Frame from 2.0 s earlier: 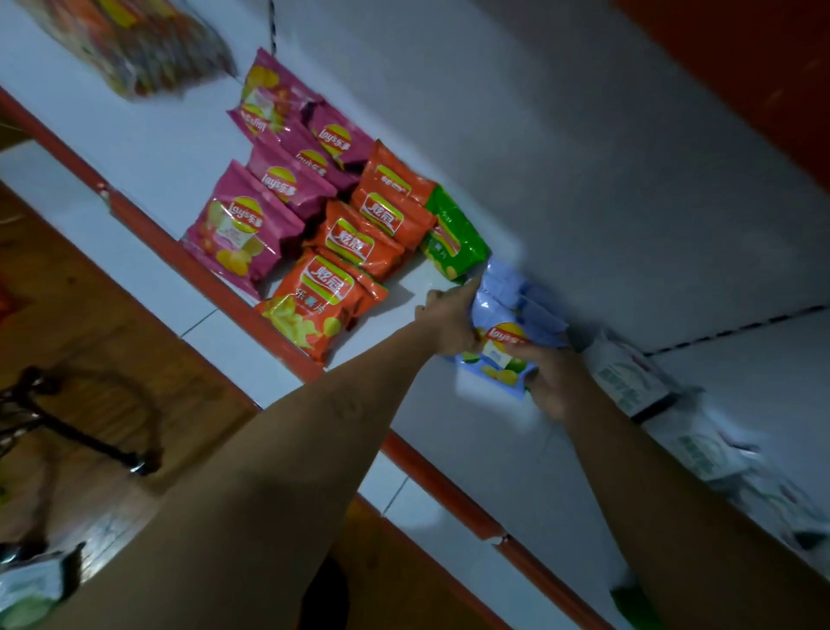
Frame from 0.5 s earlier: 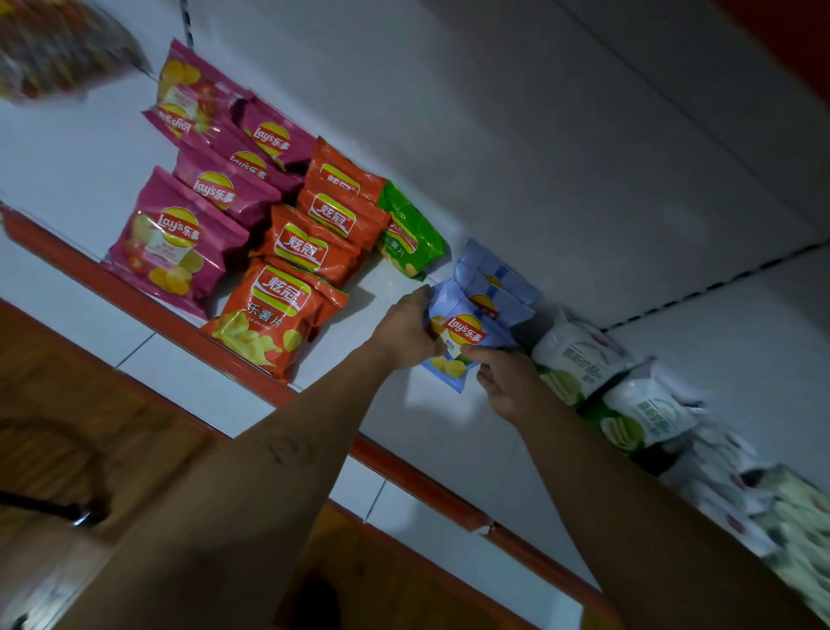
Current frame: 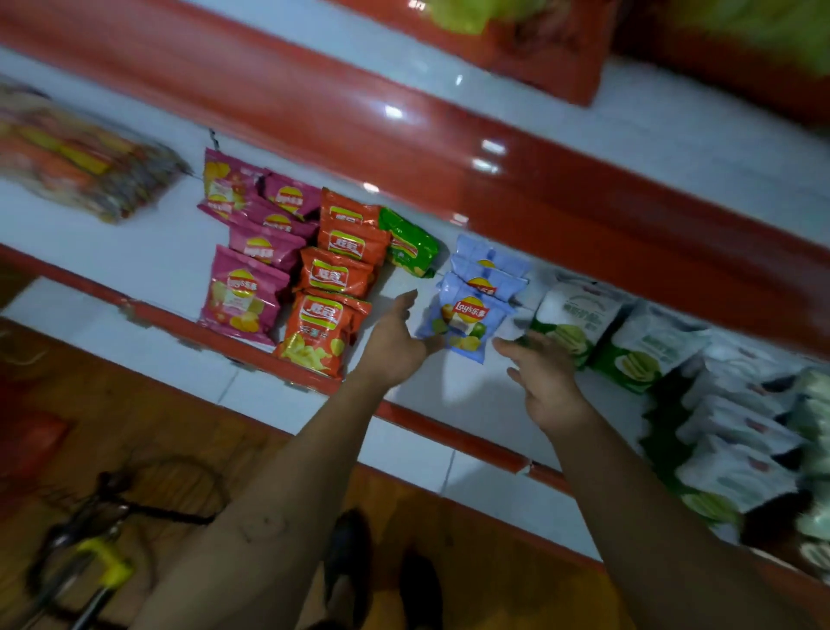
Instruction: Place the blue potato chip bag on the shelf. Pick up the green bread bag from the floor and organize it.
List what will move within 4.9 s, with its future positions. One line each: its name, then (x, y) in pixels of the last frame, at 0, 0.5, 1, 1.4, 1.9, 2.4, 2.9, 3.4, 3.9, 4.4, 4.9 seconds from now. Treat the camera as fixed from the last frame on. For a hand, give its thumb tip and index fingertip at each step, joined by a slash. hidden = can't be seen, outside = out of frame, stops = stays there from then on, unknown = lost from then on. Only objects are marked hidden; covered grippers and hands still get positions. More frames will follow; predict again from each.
left hand: (445, 336)/(410, 292) (392, 421)/(360, 371) outside outside outside outside outside outside outside outside outside
right hand: (489, 338)/(510, 331) (452, 399)/(470, 355) outside/(302, 576) outside outside outside outside outside outside outside outside

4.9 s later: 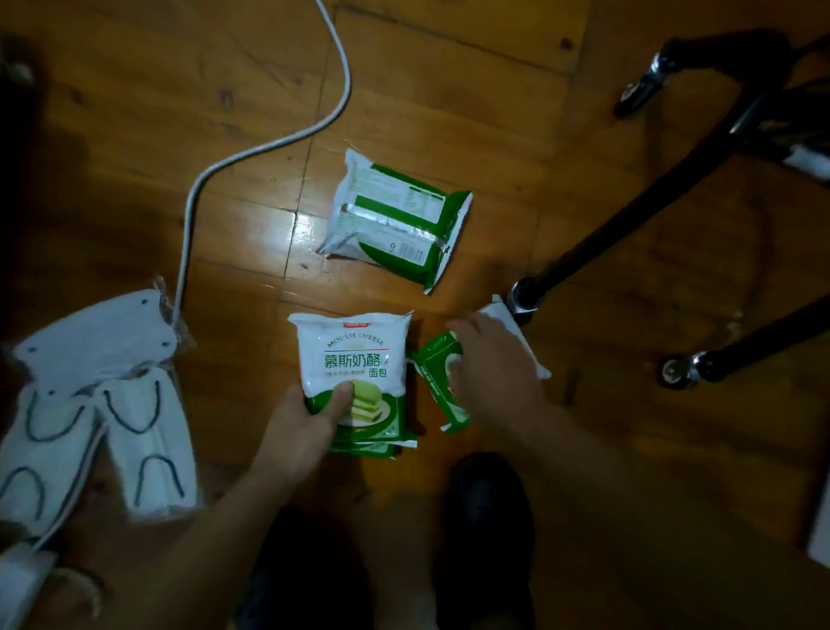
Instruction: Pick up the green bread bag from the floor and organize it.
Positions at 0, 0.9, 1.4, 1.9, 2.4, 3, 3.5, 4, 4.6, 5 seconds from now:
green and white bread bag: (354, 379) (315, 430) (310, 442) (301, 464) hidden hidden hidden hidden hidden hidden
green and white bread bag: (477, 364) (362, 417) (364, 387) hidden hidden hidden hidden hidden hidden hidden
green and white bread bag: (396, 221) (396, 221) (407, 209) (438, 346) (339, 399) (346, 400) (320, 463) outside hidden hidden
left hand: (352, 381)/(353, 387) (326, 410)/(305, 398) (291, 402)/(288, 394) (279, 294)/(324, 282) (337, 369)/(301, 359) (226, 328)/(272, 353) unknown
right hand: (442, 353)/(448, 320) (303, 378)/(281, 357) (382, 267)/(425, 189) unknown

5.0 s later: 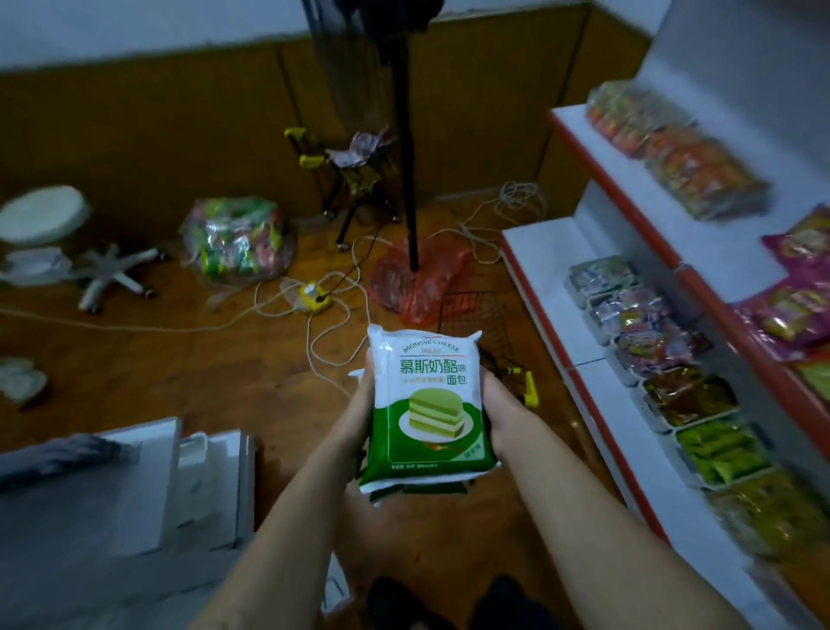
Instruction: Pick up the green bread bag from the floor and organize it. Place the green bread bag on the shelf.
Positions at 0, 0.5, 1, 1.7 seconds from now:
green and white bread bag: (427, 408) (773, 405) outside outside
left hand: (379, 356)/(425, 385) (686, 325)/(742, 380) outside outside
right hand: (454, 350)/(422, 381) (817, 345)/(726, 372) outside outside

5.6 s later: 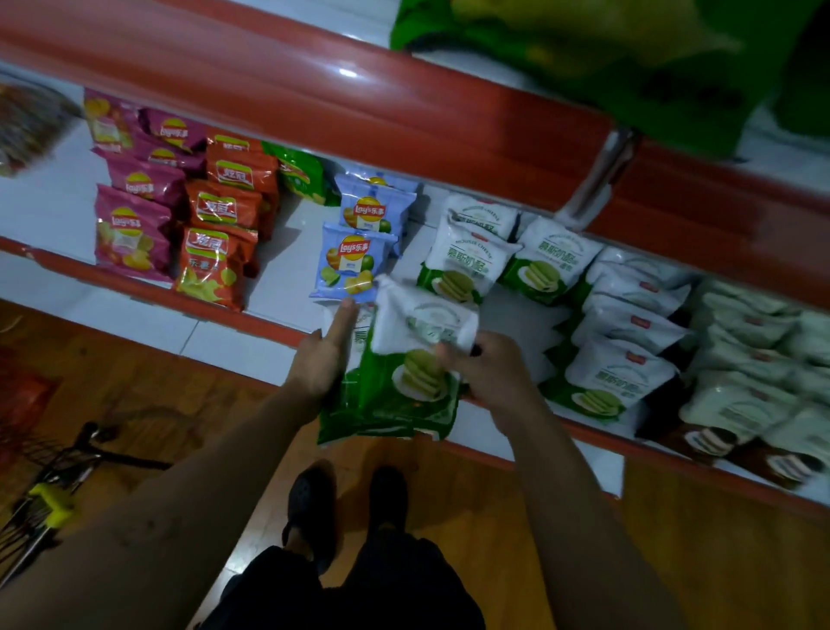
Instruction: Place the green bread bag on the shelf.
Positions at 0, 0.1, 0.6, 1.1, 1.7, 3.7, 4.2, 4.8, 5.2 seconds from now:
green and white bread bag: (345, 377) (383, 372) (385, 399) (399, 397) (412, 397) (460, 308) stops
green and white bread bag: hidden (387, 442) (393, 471) (400, 467) (415, 467) (359, 415) (395, 429) (539, 334) (539, 317)
green and white bread bag: (415, 360) (478, 326) (548, 290) (543, 288) (552, 290) (557, 273) stops
left hand: (349, 291)/(353, 337) (354, 292)/(365, 338) (370, 328)/(382, 360) (380, 327)/(393, 354) (391, 327)/(404, 357) (329, 345)/(357, 374) (400, 345)/(400, 380) (398, 348)/(400, 360) (372, 386)/(377, 400)
right hand: (431, 346)/(435, 350) (497, 316)/(499, 315) (581, 289)/(604, 281) (563, 284)/(609, 283) (510, 317)/(510, 321) (482, 307)/(493, 300) (417, 409)/(438, 342) (558, 315)/(556, 286) (568, 294)/(557, 277)

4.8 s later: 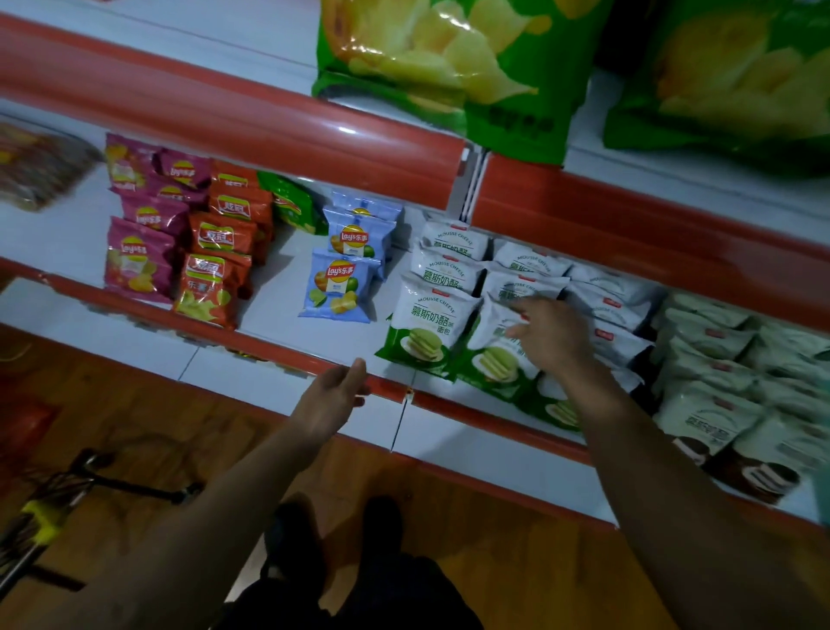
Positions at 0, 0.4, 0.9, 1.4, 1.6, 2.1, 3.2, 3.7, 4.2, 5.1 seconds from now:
left hand: (363, 356)/(368, 371) (340, 393)/(346, 410) (345, 376)/(352, 388) (305, 311)/(311, 314) (310, 290)/(300, 295) (307, 281)/(305, 280) (310, 302)/(303, 284) (372, 353)/(375, 342) (421, 378)/(428, 377) (419, 355)/(422, 354)
right hand: (513, 327)/(511, 302) (525, 310)/(515, 295) (472, 363)/(493, 324) (343, 335)/(347, 324) (328, 312)/(328, 314) (330, 299)/(336, 294) (325, 308)/(329, 291) (391, 374)/(403, 343) (462, 389)/(482, 354) (477, 364)/(493, 313)

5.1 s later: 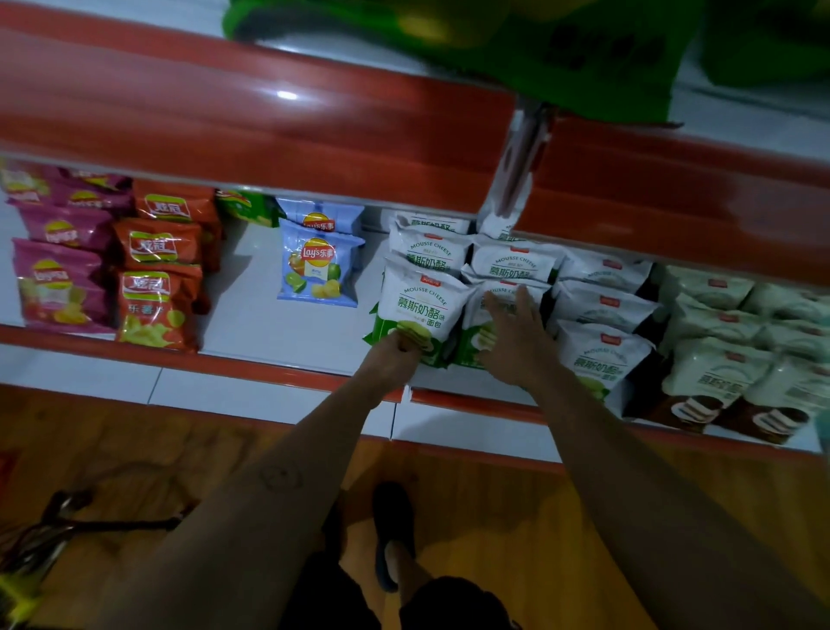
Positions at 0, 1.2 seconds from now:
right hand: (480, 350)/(490, 291) (464, 282)/(455, 262)

